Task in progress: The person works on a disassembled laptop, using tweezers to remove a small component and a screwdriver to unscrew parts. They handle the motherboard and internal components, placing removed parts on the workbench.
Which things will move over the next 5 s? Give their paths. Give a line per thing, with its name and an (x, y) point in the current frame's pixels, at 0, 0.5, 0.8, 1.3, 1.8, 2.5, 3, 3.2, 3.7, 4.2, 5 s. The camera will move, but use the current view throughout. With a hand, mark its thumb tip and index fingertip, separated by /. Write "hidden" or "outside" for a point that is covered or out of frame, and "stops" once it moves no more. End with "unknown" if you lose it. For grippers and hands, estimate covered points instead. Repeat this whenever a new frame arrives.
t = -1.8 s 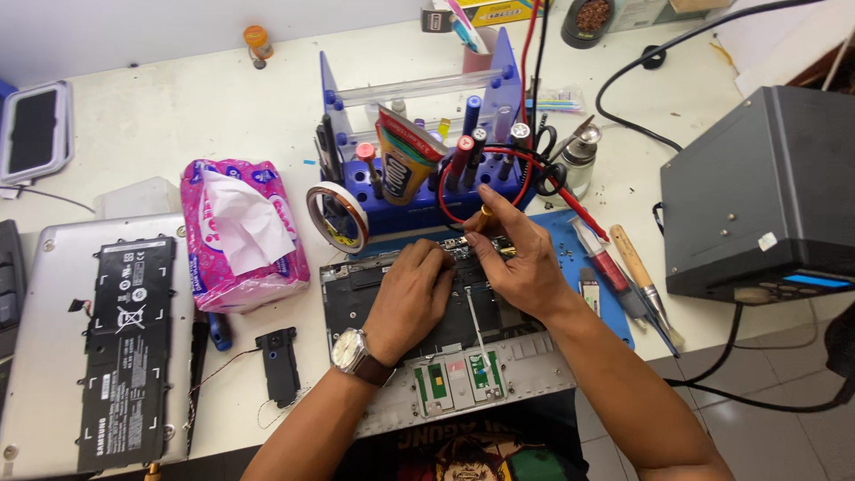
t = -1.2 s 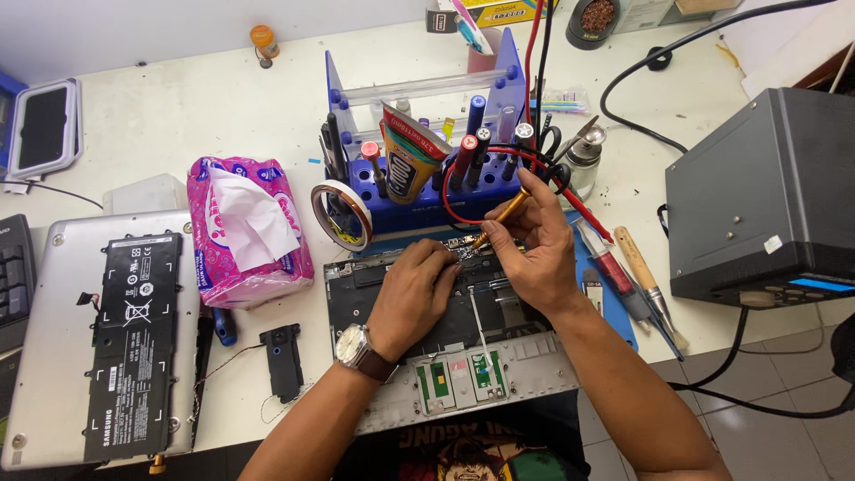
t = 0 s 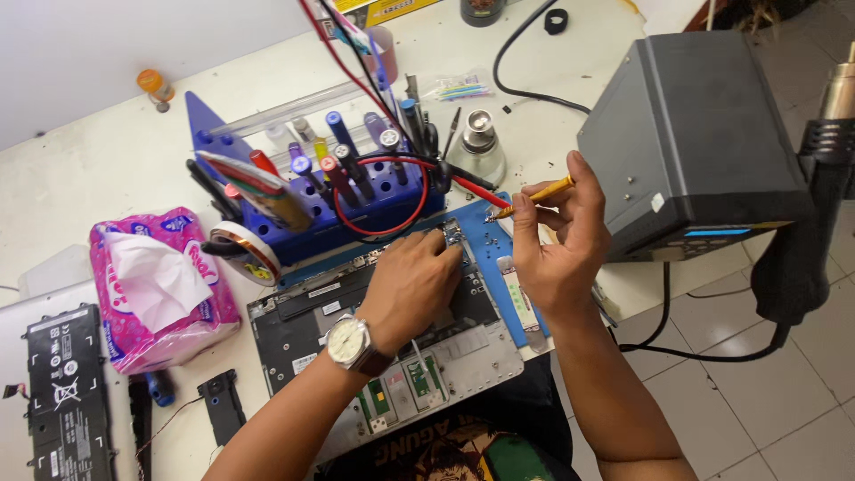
gold precision screwdriver: (538, 196) (565, 209) (566, 210) (510, 223) (463, 241) (432, 259) (444, 248) (445, 247) (445, 247) (460, 245) (443, 227)
left hand: (459, 265)/(450, 264) (481, 246)/(481, 246) (483, 243)/(481, 245) (364, 301)/(358, 278) (334, 331)/(330, 315) (328, 337)/(293, 307) (340, 310)/(315, 291) (334, 299)/(318, 289) (327, 290)/(331, 284) (329, 289)/(328, 279) (381, 301)/(383, 279)
right hand: (518, 202)/(574, 157) (542, 214)/(590, 173) (548, 213)/(598, 174) (494, 230)/(550, 173) (447, 245)/(481, 194) (418, 262)/(439, 210) (435, 248)/(461, 194) (433, 244)/(459, 193) (436, 248)/(462, 198) (448, 247)/(480, 195) (430, 232)/(460, 190)

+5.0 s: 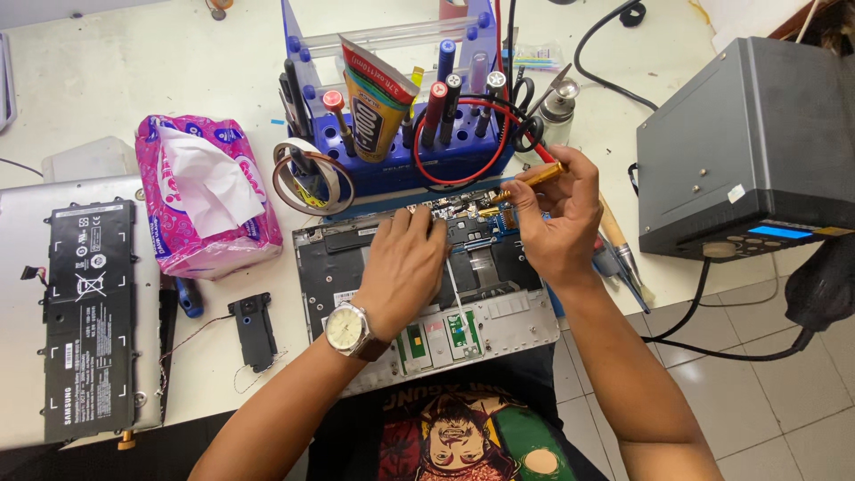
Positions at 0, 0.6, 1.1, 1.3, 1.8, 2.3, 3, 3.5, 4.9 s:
gold precision screwdriver: (529, 180) (552, 173) (536, 174) (525, 172) (514, 179) (535, 172) (540, 175) (537, 166) (629, 183)
left hand: (437, 248)/(440, 228) (511, 297)/(500, 241) (507, 299)/(497, 238) (507, 298)/(497, 237) (506, 299)/(497, 240) (505, 300)/(500, 240) (505, 300)/(499, 241) (505, 301)/(497, 242) (539, 219)/(527, 217)
right hand: (513, 184)/(557, 145) (540, 178)/(578, 138) (522, 176)/(555, 137) (507, 180)/(533, 139) (514, 188)/(516, 147) (527, 184)/(539, 141) (525, 182)/(534, 139) (524, 180)/(541, 133) (600, 180)/(642, 139)

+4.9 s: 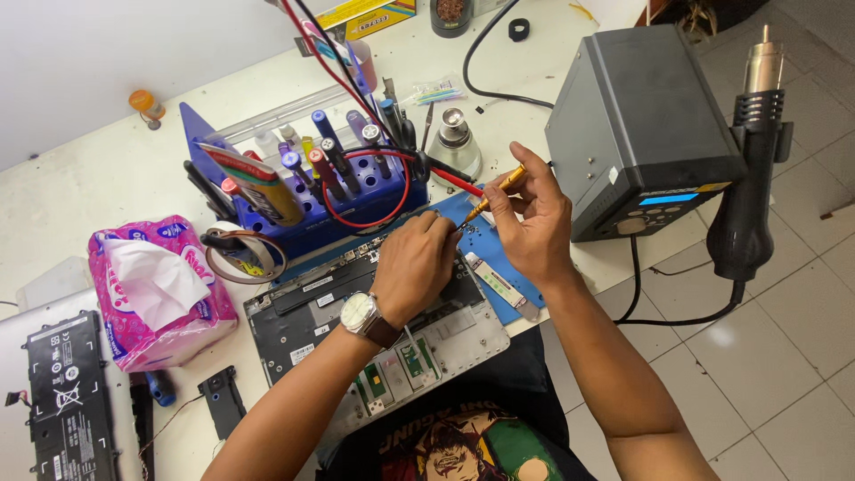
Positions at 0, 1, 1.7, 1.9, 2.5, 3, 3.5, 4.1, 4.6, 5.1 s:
gold precision screwdriver: (497, 191) (535, 195) (490, 241) (487, 250) (485, 252) (490, 271) stops
blue-gray metal tweezers: (559, 271) (559, 271) (559, 271) (559, 271) (559, 271) (559, 271) (559, 271) (559, 256) (564, 251) (492, 251)
left hand: (458, 236)/(449, 236) (469, 237)/(473, 233) (438, 276)/(437, 250) (434, 285)/(435, 257) (437, 294)/(434, 265) (444, 316)/(445, 286) (466, 325)/(464, 296) (518, 274)/(545, 249) (518, 276)/(542, 252) (477, 301)/(475, 269)
right hand: (492, 190)/(515, 146) (526, 193)/(552, 150) (497, 253)/(492, 244) (499, 260)/(497, 257) (493, 261)/(497, 259) (527, 226)/(530, 219) (486, 288)/(470, 270) (575, 275)/(565, 273) (583, 270)/(575, 260) (487, 267)/(480, 245)

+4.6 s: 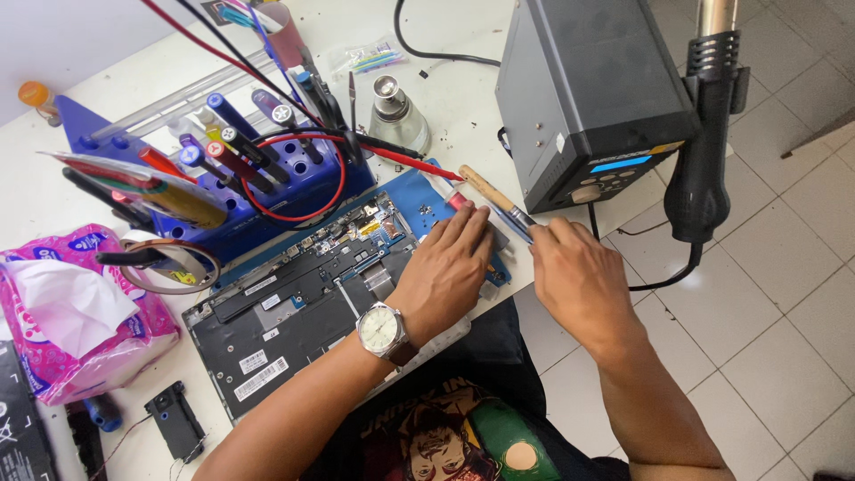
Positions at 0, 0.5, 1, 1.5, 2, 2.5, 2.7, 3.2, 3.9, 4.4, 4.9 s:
blue-gray metal tweezers: (518, 227) (434, 239) (355, 252) (347, 252) (347, 248) (341, 244) (341, 245) (341, 244) (347, 226) (341, 235) (340, 236)
left hand: (472, 258)/(495, 231) (427, 293)/(422, 259) (367, 317)/(361, 311) (364, 316)/(330, 263) stops
right hand: (539, 245)/(531, 235) (434, 256)/(425, 232) (368, 255)/(351, 252) (362, 260)/(370, 249) (363, 259)/(370, 250) (358, 251)/(365, 246) (357, 250)/(365, 249) (354, 242)/(366, 245) (361, 229)/(374, 230) (356, 237)/(367, 235) (355, 240)/(362, 230)

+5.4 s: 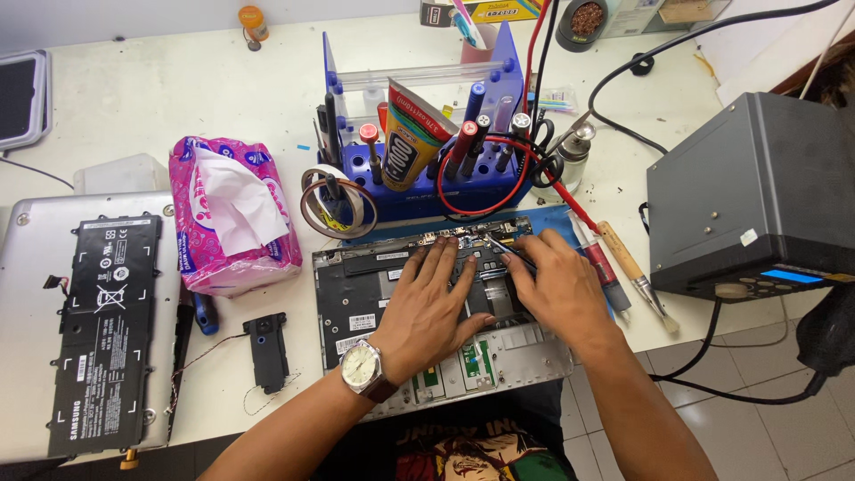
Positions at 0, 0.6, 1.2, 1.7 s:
right hand: (509, 258)/(514, 248) (526, 265)/(522, 254) (515, 262)/(517, 255) (516, 260)/(516, 253)

